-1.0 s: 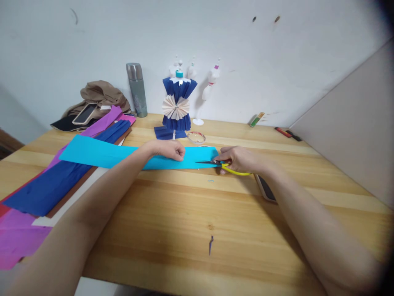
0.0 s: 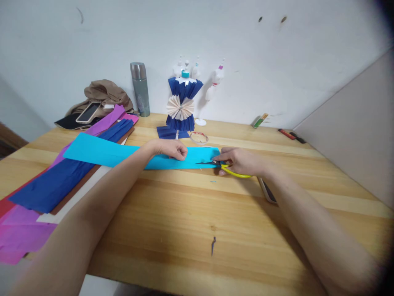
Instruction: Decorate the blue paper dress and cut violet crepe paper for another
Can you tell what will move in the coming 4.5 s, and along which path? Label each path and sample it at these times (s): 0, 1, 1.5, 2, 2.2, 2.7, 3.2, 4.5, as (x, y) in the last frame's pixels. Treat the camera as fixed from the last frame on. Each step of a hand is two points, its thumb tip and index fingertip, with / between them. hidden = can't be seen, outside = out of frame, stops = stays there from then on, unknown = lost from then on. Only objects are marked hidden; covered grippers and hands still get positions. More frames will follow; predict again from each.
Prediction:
scissors with red and yellow handles: (222, 165) (220, 166) (220, 165) (219, 164) (219, 165) (216, 165) hidden (214, 166)

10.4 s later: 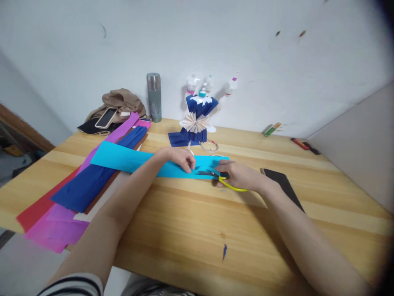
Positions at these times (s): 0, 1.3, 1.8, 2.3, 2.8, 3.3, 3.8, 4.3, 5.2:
scissors with red and yellow handles: (219, 177) (212, 178) (211, 177) (211, 177) (210, 177) (211, 177) (211, 177) (211, 176) (208, 176)
thin turquoise crepe paper strip: (197, 172) (192, 171) (191, 170) (191, 170) (191, 170) (191, 170) (191, 169) (191, 169) (188, 169)
left hand: (188, 174)/(190, 172) (183, 171)/(183, 171) (183, 171)/(182, 171) (183, 171)/(182, 171) (183, 171)/(182, 171) (184, 171)/(182, 171) (183, 171)/(182, 171) stops
right hand: (216, 183)/(219, 182) (210, 184)/(212, 182) (209, 183)/(212, 181) (208, 183)/(211, 181) (208, 183)/(211, 182) (208, 182)/(211, 181) (208, 181)/(210, 182) (208, 180)/(210, 183) (204, 180)/(210, 179)

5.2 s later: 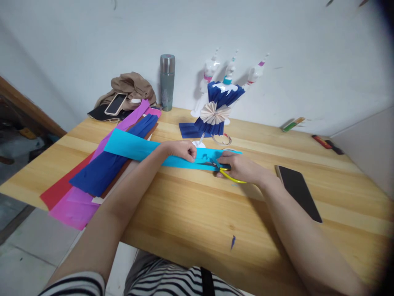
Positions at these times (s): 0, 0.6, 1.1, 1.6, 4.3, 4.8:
left hand: (191, 162)/(191, 161) (192, 163)/(191, 160) (197, 158)/(192, 159) (203, 144)/(194, 158) (183, 157)/(182, 159) (183, 158)/(183, 160)
right hand: (215, 172)/(222, 172) (212, 173)/(218, 172) (212, 172)/(219, 172) (213, 171)/(219, 173) (222, 178)/(218, 175) (221, 175)/(218, 173)

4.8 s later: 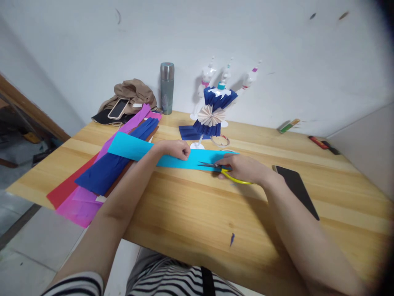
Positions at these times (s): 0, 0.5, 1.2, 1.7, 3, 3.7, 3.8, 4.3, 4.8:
scissors with red and yellow handles: (222, 169) (218, 169) (213, 165) (213, 166) (213, 166) (213, 165) stops
right hand: (219, 174)/(217, 173) (215, 174)/(214, 172) (210, 171)/(206, 167) (210, 172)/(207, 168) (211, 172)/(206, 166) (210, 171)/(208, 168) (210, 172)/(207, 168) stops

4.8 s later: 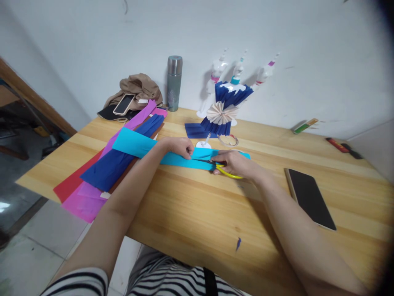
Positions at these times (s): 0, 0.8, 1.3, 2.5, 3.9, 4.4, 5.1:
scissors with red and yellow handles: (217, 164) (217, 165) (214, 164) (211, 164) (206, 183) (209, 178) (216, 173)
right hand: (213, 171)/(210, 168) (214, 171)/(210, 167) (210, 171)/(207, 167) (208, 171)/(204, 167) (205, 169)/(193, 184) (203, 163)/(197, 181) (212, 163)/(204, 176)

